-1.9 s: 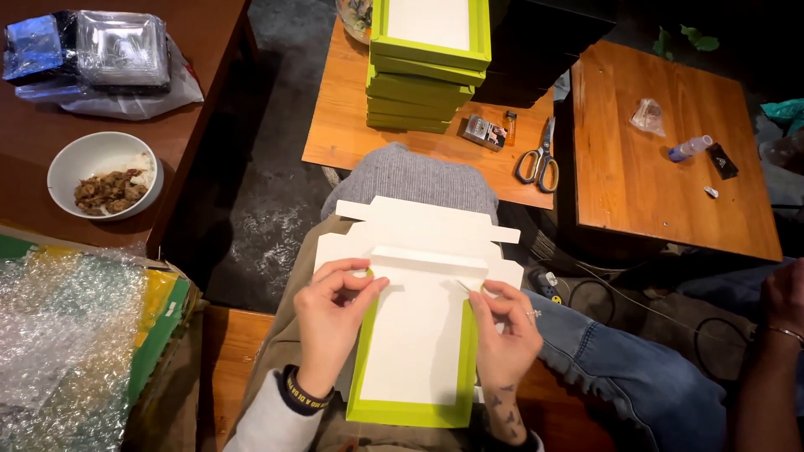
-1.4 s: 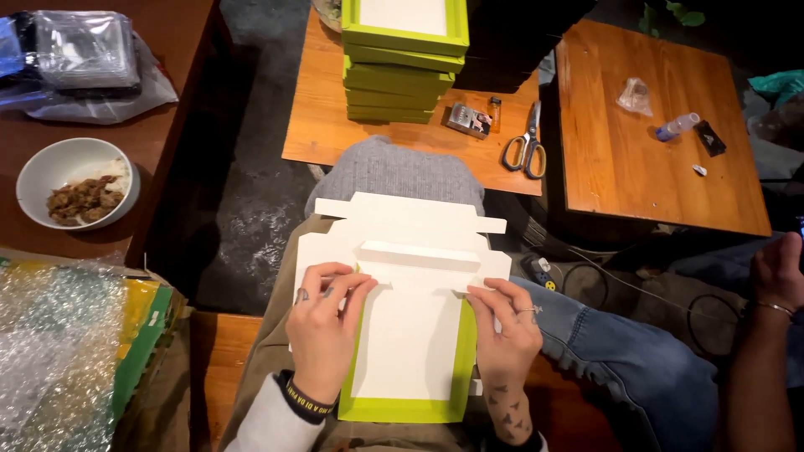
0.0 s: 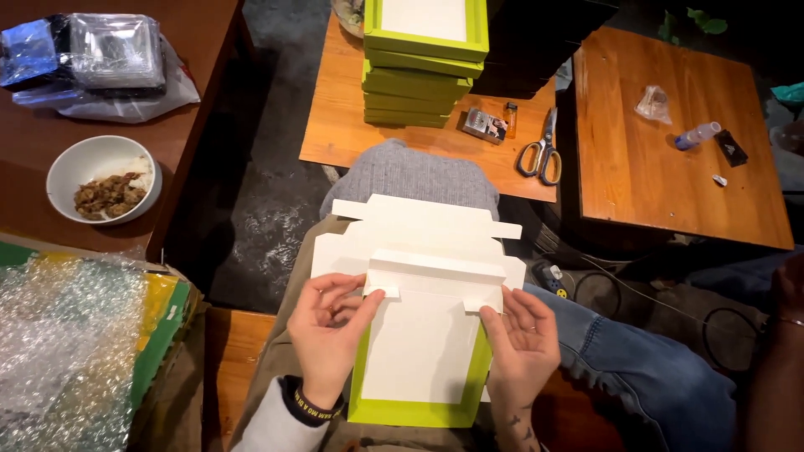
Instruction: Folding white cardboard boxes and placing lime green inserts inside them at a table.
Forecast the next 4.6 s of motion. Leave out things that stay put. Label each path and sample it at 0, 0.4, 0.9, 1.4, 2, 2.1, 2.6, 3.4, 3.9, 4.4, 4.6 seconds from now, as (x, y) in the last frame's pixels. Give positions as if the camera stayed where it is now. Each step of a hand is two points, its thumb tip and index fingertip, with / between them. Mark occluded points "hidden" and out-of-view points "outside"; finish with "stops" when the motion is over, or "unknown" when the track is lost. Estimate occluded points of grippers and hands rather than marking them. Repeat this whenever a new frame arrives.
lime green box tray with white inside: (421, 348) (422, 357) (419, 364) (413, 355) (413, 356) (413, 357) (417, 356) (417, 356) (431, 323) stops
left hand: (379, 297)/(354, 283) (380, 317)/(369, 311) (364, 314)/(366, 295) (371, 287)/(372, 283) (364, 291)/(368, 290) (367, 292)/(370, 291) (374, 291)/(379, 290) (394, 289)/(376, 287) (413, 268)/(423, 262) (405, 269)/(428, 246) (409, 269)/(426, 249)
right hand: (483, 312)/(513, 294) (499, 322)/(502, 323) (495, 318)/(509, 306) (475, 295)/(479, 290) (475, 297)/(475, 294) (477, 300)/(478, 295) (470, 301)/(470, 300) (465, 301)/(467, 281) (440, 243)/(439, 242) (458, 257)/(455, 257) (459, 256)/(455, 260)

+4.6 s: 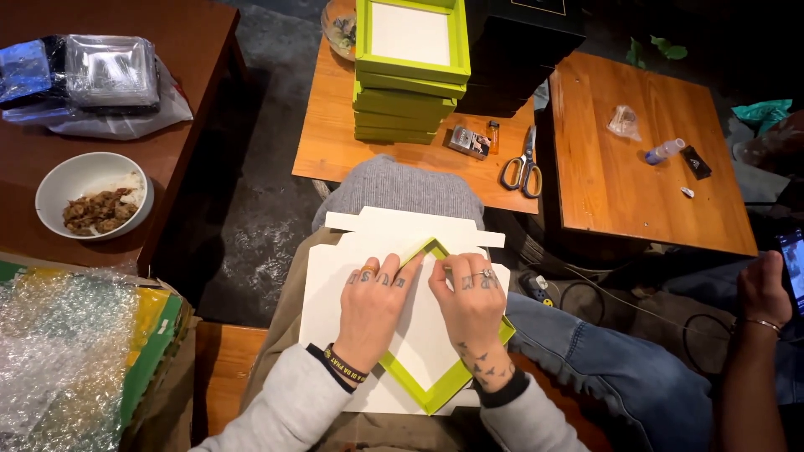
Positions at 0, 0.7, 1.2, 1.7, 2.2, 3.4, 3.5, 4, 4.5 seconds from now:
left hand: (401, 276)/(417, 256) (399, 267)/(414, 258) (399, 277)/(416, 267) (410, 255)/(406, 210) (413, 267)/(404, 275) (406, 267)/(409, 270) (403, 266)/(407, 269) (411, 265)/(415, 266) (427, 291)/(434, 258)
right hand: (448, 262)/(445, 266) (449, 259)/(440, 253) (455, 268)/(456, 250) (475, 293)/(478, 295) (451, 268)/(449, 260) (442, 271)/(443, 265) (445, 271)/(444, 266) (442, 283)/(440, 263) (473, 299)/(447, 270)

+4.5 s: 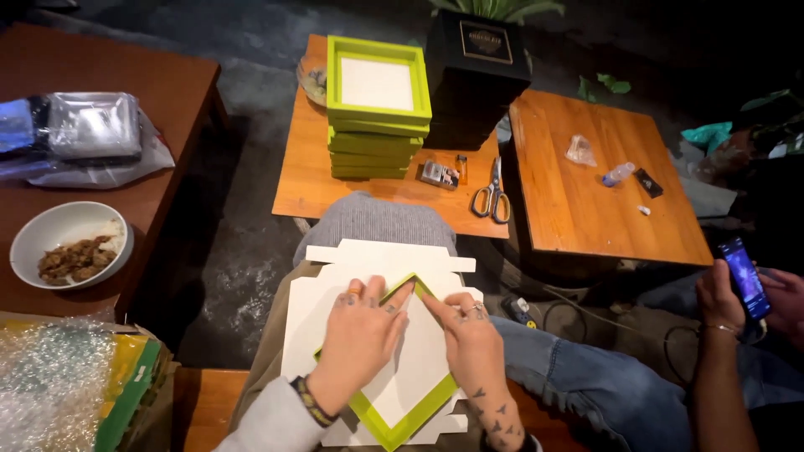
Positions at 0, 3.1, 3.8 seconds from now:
lime green box tray with white inside: (402, 362) (426, 220) hidden
lime green box sleeve: hidden (494, 236) (457, 240)
left hand: (404, 315)/(410, 284) (391, 217)/(396, 197) (364, 223)/(415, 216)
right hand: (449, 321)/(423, 295) (559, 261)/(558, 238) (520, 253)/(516, 228)

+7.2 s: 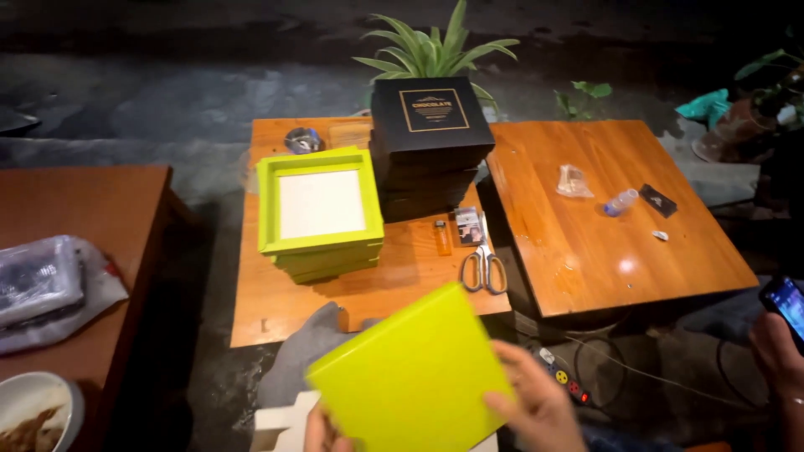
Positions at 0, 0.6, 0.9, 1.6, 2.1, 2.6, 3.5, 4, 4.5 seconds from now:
lime green box sleeve: (412, 380) (425, 264) (413, 261) (405, 260) (393, 260) (395, 259) (406, 255) stops
left hand: (337, 394)/(337, 377) (339, 441)/(345, 410) (340, 439)/(352, 416) (344, 436)/(362, 425) (345, 441)/(367, 433) (344, 440)/(366, 434) outside unknown
right hand: (489, 393)/(493, 343) (462, 276)/(471, 264) (446, 270)/(456, 259) (387, 329)/(370, 279) (390, 302)/(424, 259) (382, 304)/(383, 270) (542, 421)/(526, 403) outside/(547, 447) outside/(538, 451)

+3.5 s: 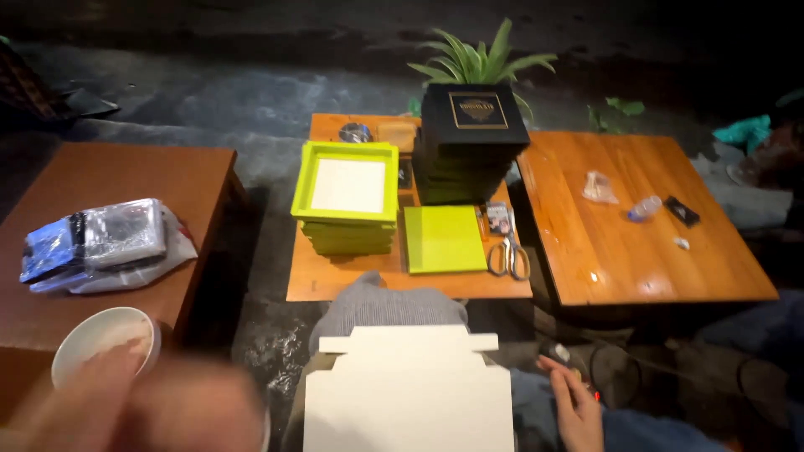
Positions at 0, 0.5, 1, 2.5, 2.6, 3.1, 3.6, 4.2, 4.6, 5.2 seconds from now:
lime green box sleeve: (443, 239) (443, 239) (443, 239) (443, 239) (443, 239) (443, 239) (443, 239) (435, 239) (433, 241) (537, 242)
flat white cardboard box blank: (407, 402) (407, 402) (407, 402) (407, 418) (408, 419) (412, 416) (415, 383) (415, 361) (413, 364) (416, 394)
right hand: (555, 373)/(542, 360) (571, 399)/(558, 386) (563, 398)/(550, 386) (434, 372)/(454, 331) (434, 372)/(454, 335) (441, 373)/(462, 357) (468, 259)/(488, 268) (429, 259)/(468, 259) (431, 260)/(475, 258) (562, 290)/(566, 268)

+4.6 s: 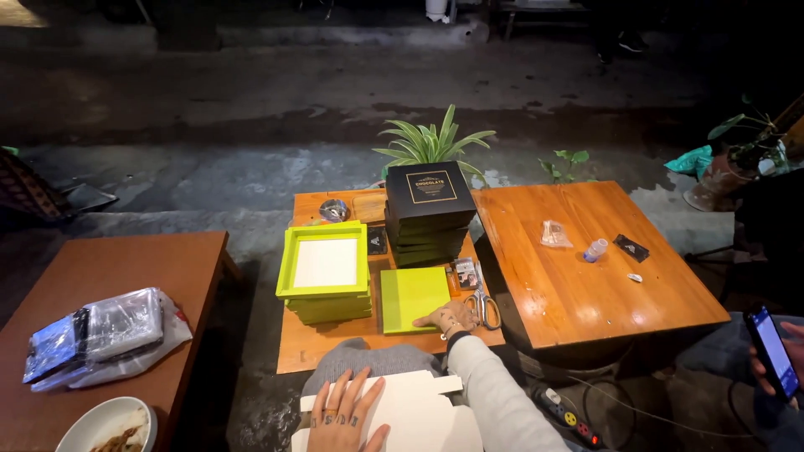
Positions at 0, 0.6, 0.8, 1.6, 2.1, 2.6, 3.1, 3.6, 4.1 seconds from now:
lime green box sleeve: (415, 299) (494, 299) (497, 340) (443, 327) (433, 337) stops
flat white cardboard box blank: (402, 421) (402, 451) outside stops
left hand: (387, 421)/(381, 380) (389, 439)/(378, 389) (420, 394)/(417, 346) (391, 312)/(405, 301) (388, 317)/(398, 302) stops
right hand: (412, 318)/(453, 312) (514, 342)/(518, 320) (530, 397)/(533, 364) (488, 350)/(472, 344) (471, 356)/(463, 346) stops

